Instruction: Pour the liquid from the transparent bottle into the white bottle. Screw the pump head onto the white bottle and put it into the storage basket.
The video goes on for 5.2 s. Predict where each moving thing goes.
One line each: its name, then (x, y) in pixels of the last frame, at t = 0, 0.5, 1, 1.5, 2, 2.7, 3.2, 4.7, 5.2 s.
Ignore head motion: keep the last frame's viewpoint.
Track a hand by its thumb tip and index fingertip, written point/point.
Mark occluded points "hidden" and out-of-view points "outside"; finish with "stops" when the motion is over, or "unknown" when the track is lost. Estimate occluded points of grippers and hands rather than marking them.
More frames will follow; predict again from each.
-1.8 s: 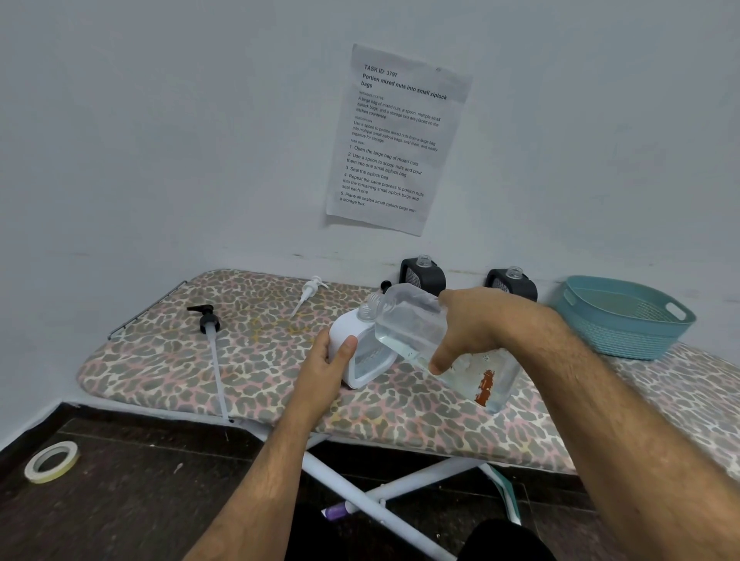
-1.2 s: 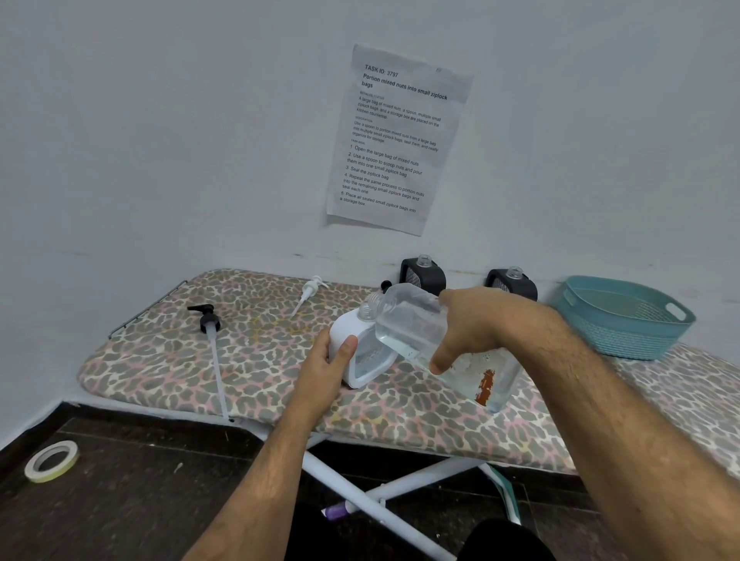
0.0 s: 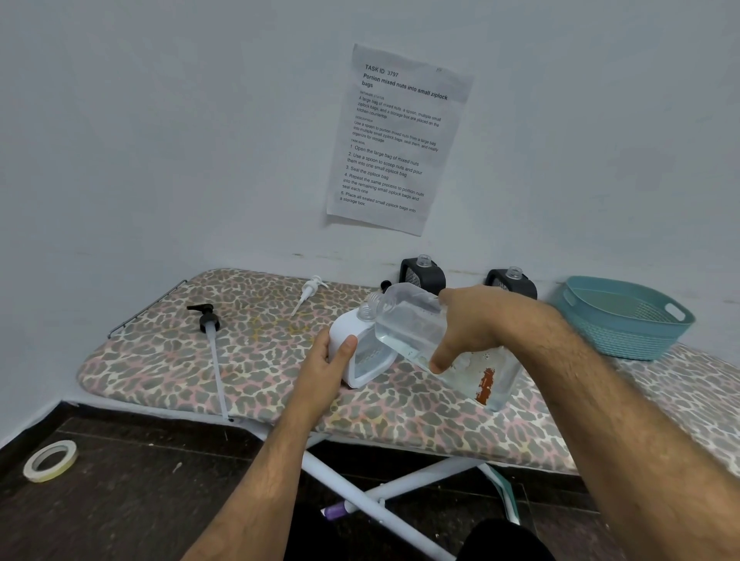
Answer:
large transparent bottle: (444, 345) (444, 348) (441, 360) (435, 364) (465, 342) (523, 323) (528, 330) stops
left hand: (354, 335)/(351, 322) (353, 336)/(350, 322) (353, 336)/(352, 323) (356, 334)/(351, 326) (371, 341)/(352, 325) (377, 362)/(344, 323) (376, 363)/(344, 323) (314, 313)/(319, 311) (320, 278)/(305, 269)
right hand: (426, 370)/(437, 313) (425, 372)/(437, 314) (418, 384)/(438, 320) (413, 380)/(442, 321) (440, 352)/(479, 323) (490, 324)/(541, 316) (492, 333)/(551, 322) (387, 356)/(394, 324) (387, 356)/(393, 324)

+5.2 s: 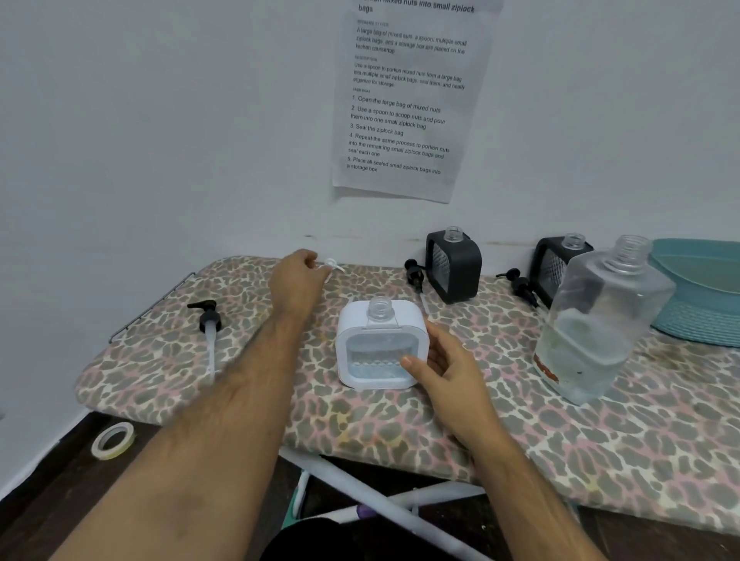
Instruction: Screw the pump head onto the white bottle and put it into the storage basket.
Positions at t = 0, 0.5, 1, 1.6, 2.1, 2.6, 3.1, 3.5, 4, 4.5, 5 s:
white pump head: (327, 267) (329, 266) (339, 256) (336, 178) (367, 229) (380, 278) (382, 287) stops
left hand: (328, 263)/(313, 254) (341, 267)/(319, 273) (351, 264)/(339, 265) (339, 175)/(333, 168) (375, 231)/(361, 216) (386, 285)/(374, 268) (389, 298)/(374, 274) (391, 304)/(375, 285) (387, 304)/(376, 282) (397, 301)/(381, 280) (404, 294)/(346, 237)

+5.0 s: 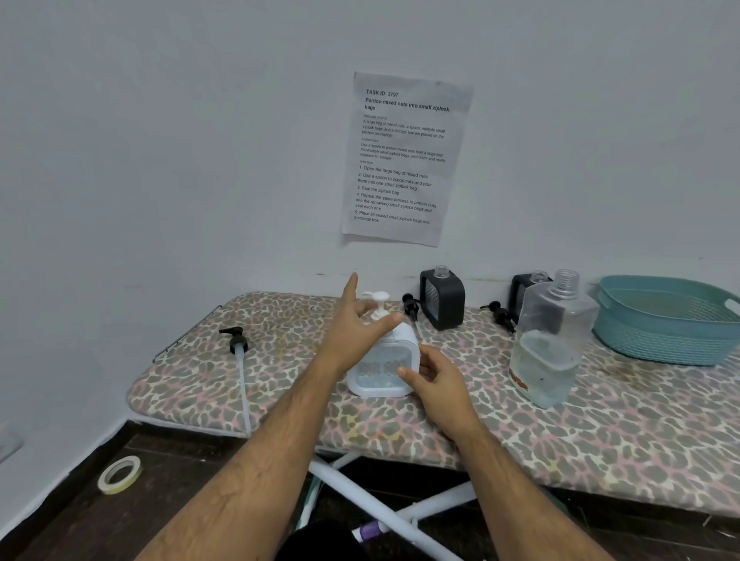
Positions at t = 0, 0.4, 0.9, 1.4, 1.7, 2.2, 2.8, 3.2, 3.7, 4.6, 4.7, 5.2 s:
left hand: (400, 315)/(355, 272) (387, 320)/(349, 276) (397, 314)/(361, 278) (376, 319)/(369, 282) (404, 318)/(349, 270) (386, 320)/(358, 280) (383, 327)/(369, 295) (404, 319)/(374, 307) (389, 321)/(389, 317) (395, 321)/(383, 319) (393, 323)/(381, 321) (388, 327)/(381, 312)

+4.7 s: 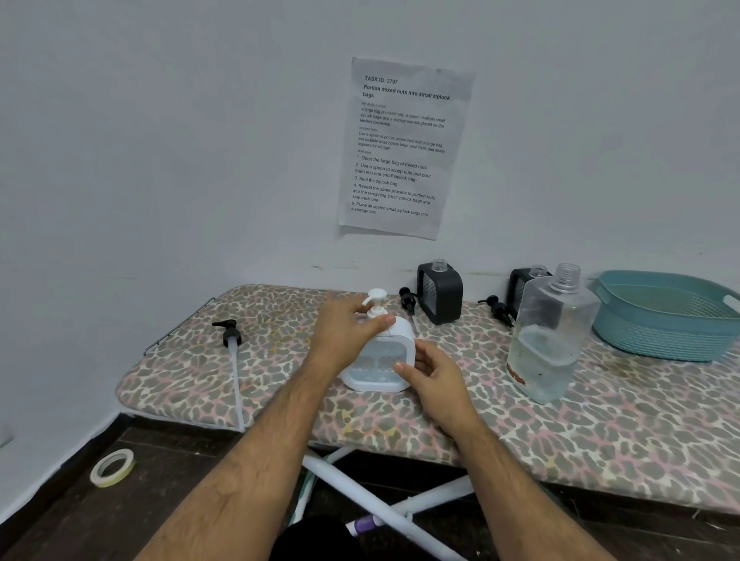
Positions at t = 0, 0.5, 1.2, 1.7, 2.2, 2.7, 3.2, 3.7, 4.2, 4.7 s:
white square dispenser bottle: (378, 355) (378, 354) (388, 346) (493, 266) (695, 216) outside (726, 264) (711, 288) (699, 298) (702, 299)
white pump head: (377, 305) (378, 305) (388, 297) (500, 196) (717, 134) outside outside (721, 249) (705, 269) (715, 275)
left hand: (389, 317)/(378, 314) (385, 321)/(377, 306) (362, 331)/(361, 309) (459, 239)/(461, 222) (653, 182)/(669, 170) (716, 204)/(730, 201) (693, 249)/(664, 237) (686, 292)/(679, 281) (681, 298)/(678, 302) (680, 297)/(679, 306)
right hand: (397, 364)/(401, 342) (396, 366)/(401, 343) (412, 348)/(414, 314) (530, 270)/(536, 229) outside outside (734, 273)/outside (706, 291)/outside (691, 312)/(731, 306) (691, 305)/(725, 303)

